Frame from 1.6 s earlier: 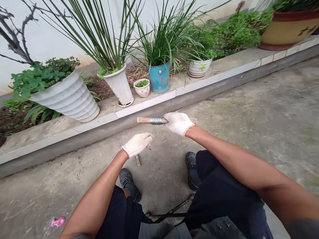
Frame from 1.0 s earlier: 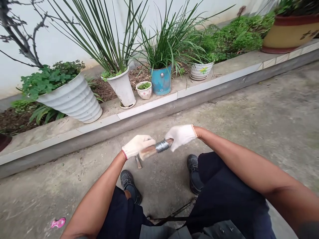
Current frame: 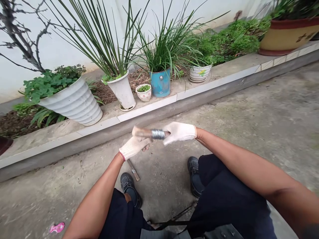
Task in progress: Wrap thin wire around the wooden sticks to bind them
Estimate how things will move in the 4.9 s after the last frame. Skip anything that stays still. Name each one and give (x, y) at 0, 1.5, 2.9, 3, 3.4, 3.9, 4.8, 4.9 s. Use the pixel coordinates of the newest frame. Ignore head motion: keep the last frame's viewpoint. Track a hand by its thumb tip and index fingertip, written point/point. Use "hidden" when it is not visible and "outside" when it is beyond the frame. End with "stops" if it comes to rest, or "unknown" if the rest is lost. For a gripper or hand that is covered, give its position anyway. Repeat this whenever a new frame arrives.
wooden stick wound with silver wire: (165, 135) (169, 152) (170, 132) (170, 135) (165, 146) (172, 137) (162, 135) (161, 136)
left hand: (152, 141)/(152, 145) (155, 148)/(151, 153) (152, 146)/(149, 152) (151, 146)/(149, 152) (157, 146)/(156, 151) (152, 147)/(149, 154) stops
right hand: (164, 144)/(168, 140) (176, 160)/(176, 154) (171, 134)/(169, 134) (173, 138)/(171, 137) (168, 157)/(170, 152) (175, 142)/(173, 140) (162, 144)/(166, 142) (163, 144)/(164, 142)

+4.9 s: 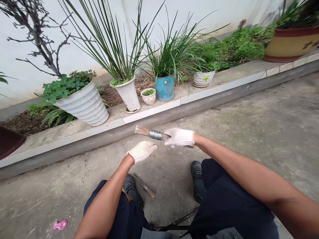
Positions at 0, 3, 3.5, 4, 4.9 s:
wooden stick wound with silver wire: (164, 137) hidden (155, 123) (166, 165) (166, 148)
left hand: (157, 147)/(152, 155) (150, 152)/(150, 155) stops

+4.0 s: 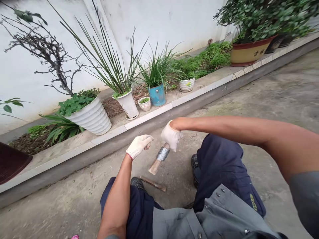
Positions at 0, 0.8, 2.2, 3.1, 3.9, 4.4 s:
wooden stick wound with silver wire: (166, 148) (165, 139) hidden (155, 119) (155, 127) hidden
right hand: (162, 150)/(165, 144) (169, 140)/(167, 140) unknown

